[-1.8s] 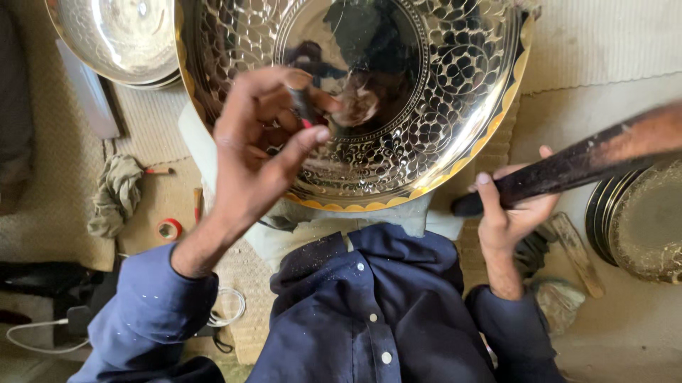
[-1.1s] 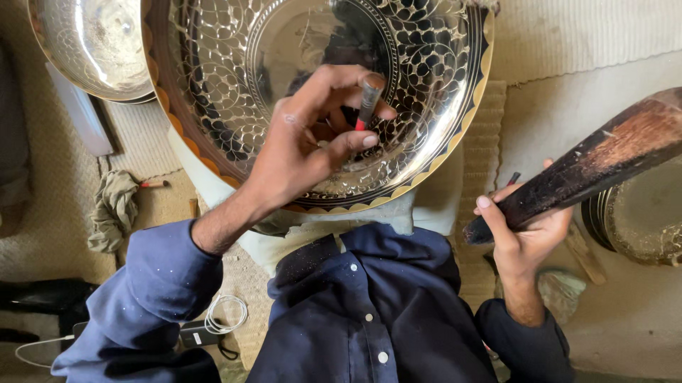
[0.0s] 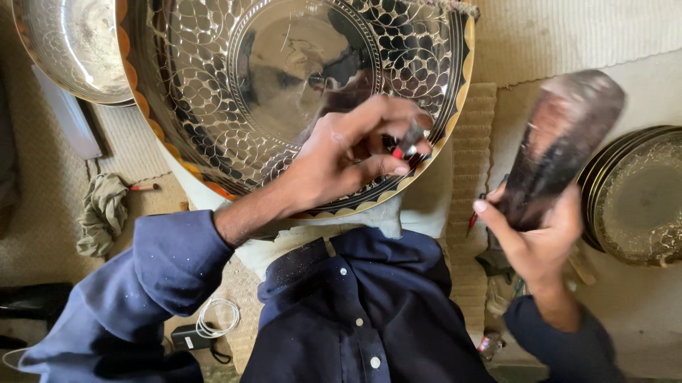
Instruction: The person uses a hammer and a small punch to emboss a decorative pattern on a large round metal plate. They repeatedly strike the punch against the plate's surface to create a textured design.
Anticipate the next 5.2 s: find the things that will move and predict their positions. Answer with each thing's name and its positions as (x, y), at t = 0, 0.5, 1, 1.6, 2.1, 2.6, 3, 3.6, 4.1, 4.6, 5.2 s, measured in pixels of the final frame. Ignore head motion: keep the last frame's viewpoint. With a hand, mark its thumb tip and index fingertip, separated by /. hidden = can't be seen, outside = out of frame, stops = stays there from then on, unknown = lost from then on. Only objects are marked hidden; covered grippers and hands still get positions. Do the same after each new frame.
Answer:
small metal punch with red tape: (409, 139) (409, 147) (411, 138) (411, 139) (407, 144) (412, 140) (409, 130) (393, 135) stops
dark wooden hammering stick: (556, 149) (497, 133) (563, 87) (586, 75) (499, 123) (539, 95) (653, 52) (458, 94) (539, 37) (464, 100) (487, 76)
left hand: (404, 167)/(419, 114) (401, 171)/(413, 118) (405, 165)/(421, 112) (404, 169)/(416, 112) (403, 169)/(413, 109) (401, 171)/(420, 117) (399, 160)/(409, 111) (393, 157)/(389, 110) (398, 161)/(396, 106) (396, 158)/(396, 110) (391, 159)/(391, 108)
right hand: (485, 202)/(527, 177) (535, 169)/(562, 134) (545, 160)/(544, 99) (558, 150)/(594, 59) (560, 161)/(562, 69) (560, 160)/(569, 72) (565, 143)/(582, 112) (550, 113)/(506, 64) (523, 120)/(524, 34) (542, 124)/(517, 33) (549, 131)/(512, 51)

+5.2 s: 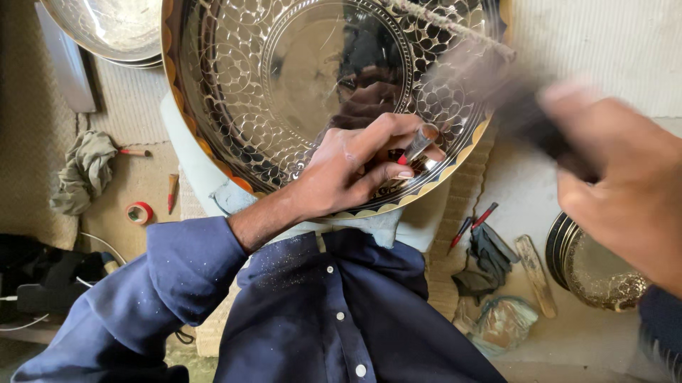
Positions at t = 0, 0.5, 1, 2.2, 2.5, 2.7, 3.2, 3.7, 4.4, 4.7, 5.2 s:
small metal punch with red tape: (417, 146) (415, 148) (412, 139) (417, 143) (417, 141) (417, 141) (415, 147) (406, 131) (412, 145) (420, 137) (416, 142)
dark wooden hammering stick: (511, 110) (512, 116) (642, 81) (496, 107) (563, 86) (584, 79) (500, 124) (488, 110) (463, 120) (553, 88) (490, 125)
left hand: (405, 170)/(418, 121) (409, 174)/(420, 125) (408, 166)/(416, 116) (413, 168)/(423, 119) (413, 170)/(420, 121) (412, 171)/(419, 122) (411, 168)/(417, 125) (410, 157)/(413, 113) (411, 163)/(421, 124) stops
right hand: (556, 172)/(542, 92) (558, 169)/(565, 81) (561, 149)/(580, 128) (536, 158)/(551, 66) (557, 158)/(561, 90) (557, 160)/(569, 89) (571, 156)/(564, 93) (561, 159)/(541, 100) (538, 148)/(545, 91) (531, 148)/(569, 70) (557, 162)/(558, 91)

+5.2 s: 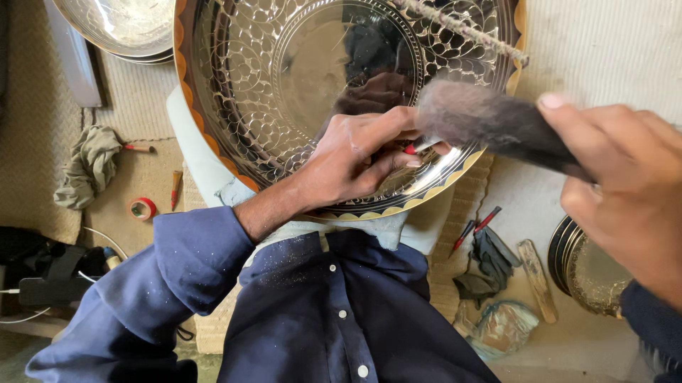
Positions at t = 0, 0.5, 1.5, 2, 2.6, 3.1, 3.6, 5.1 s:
small metal punch with red tape: (425, 143) (428, 141) (432, 136) (433, 135) (435, 134) (426, 135) (429, 125) hidden
dark wooden hammering stick: (501, 128) (553, 114) (638, 178) (577, 105) (637, 96) (517, 124) (605, 101) (561, 258)
left hand: (416, 163)/(431, 120) (416, 159)/(431, 122) (417, 156)/(438, 111) (419, 158)/(439, 112) (421, 157)/(442, 113) (420, 154)/(438, 112) (423, 148)/(438, 106) (340, 251)/(336, 219)
right hand: (567, 166)/(572, 94) (567, 177)/(601, 95) (600, 162)/(627, 142) (561, 170)/(573, 103) (570, 163)/(609, 90) (590, 170)/(592, 125) (596, 174)/(607, 143) (459, 218)/(547, 212)

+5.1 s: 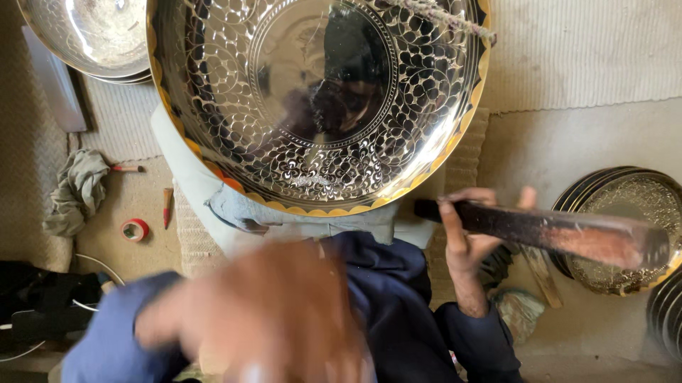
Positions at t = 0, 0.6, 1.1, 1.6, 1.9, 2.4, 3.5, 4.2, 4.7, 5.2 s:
small metal punch with red tape: hidden (411, 107) (416, 114) (417, 116) (422, 114) (423, 113) (422, 109) (439, 131) stops
dark wooden hammering stick: (549, 231) (589, 165) (627, 196) (496, 109) (585, 97) (575, 98) (641, 135) (540, 176) (649, 219) (540, 143)
left hand: (323, 227)/(314, 192) (403, 130)/(422, 81) (403, 137)/(427, 88) (407, 137)/(427, 89) (407, 137)/(429, 89) (406, 135)/(427, 89) (404, 135)/(428, 86) (428, 160)/(453, 105) (423, 158)/(454, 116) (419, 153)/(456, 104)
right hand: (448, 204)/(531, 188) (484, 206)/(541, 174) (555, 178)/(637, 138) (537, 155)/(565, 132) (544, 153)/(606, 96) (547, 158)/(557, 100) (567, 156)/(591, 134) (461, 203)/(521, 175) (604, 213)/(662, 202) (564, 189)/(583, 144)

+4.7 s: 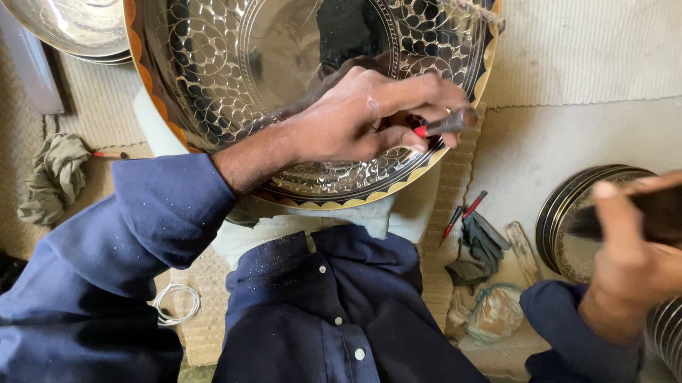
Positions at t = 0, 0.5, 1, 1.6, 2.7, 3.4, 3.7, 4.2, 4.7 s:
small metal punch with red tape: (444, 124) (443, 123) (447, 124) (445, 124) (440, 117) (453, 111) (449, 115) (455, 107) (451, 108)
dark wooden hammering stick: (645, 213) (542, 136) (624, 111) (557, 124) (536, 130) (656, 155) (535, 119) (648, 101) (544, 112)
left hand: (425, 148)/(461, 104) (421, 143)/(463, 91) (426, 148)/(470, 96) (427, 154)/(469, 97) (426, 143)/(460, 87) (427, 137)/(469, 81) (431, 137)/(467, 80) (429, 134)/(470, 74) (431, 131)/(465, 74)
right hand: (600, 207)/(658, 197) (561, 182)/(586, 137) (566, 179)/(610, 140) (569, 177)/(587, 132) (584, 177)/(625, 132) (587, 173)/(615, 152) (576, 164)/(610, 120) (563, 163)/(598, 113) (583, 156)/(608, 129)

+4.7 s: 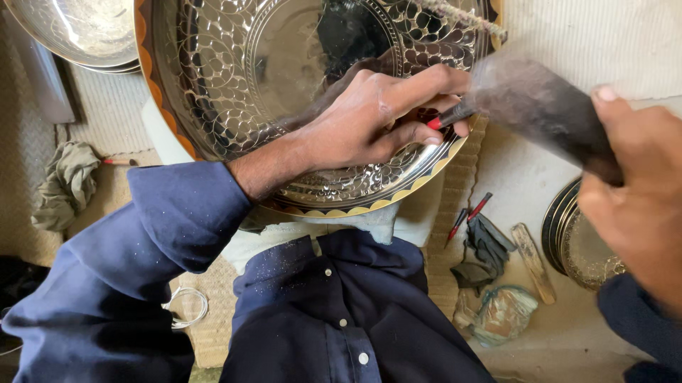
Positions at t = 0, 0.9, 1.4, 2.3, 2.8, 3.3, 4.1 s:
small metal punch with red tape: (452, 115) (457, 115) (454, 106) (473, 128) stops
dark wooden hammering stick: (546, 115) (558, 110) (553, 114) (597, 189) (560, 143) (643, 131) (566, 140)
left hand: (433, 137)/(464, 81) (429, 133)/(470, 83) (438, 134)/(470, 78) (449, 149)/(495, 107) (445, 152)/(501, 106) (447, 153)/(497, 112) (448, 147)/(509, 107)
right hand: (585, 158)/(609, 130) (592, 171)/(609, 132) (548, 181)/(610, 106) (555, 202)/(638, 184) (550, 198)/(627, 158) (555, 183)/(651, 134) (567, 182)/(623, 137)

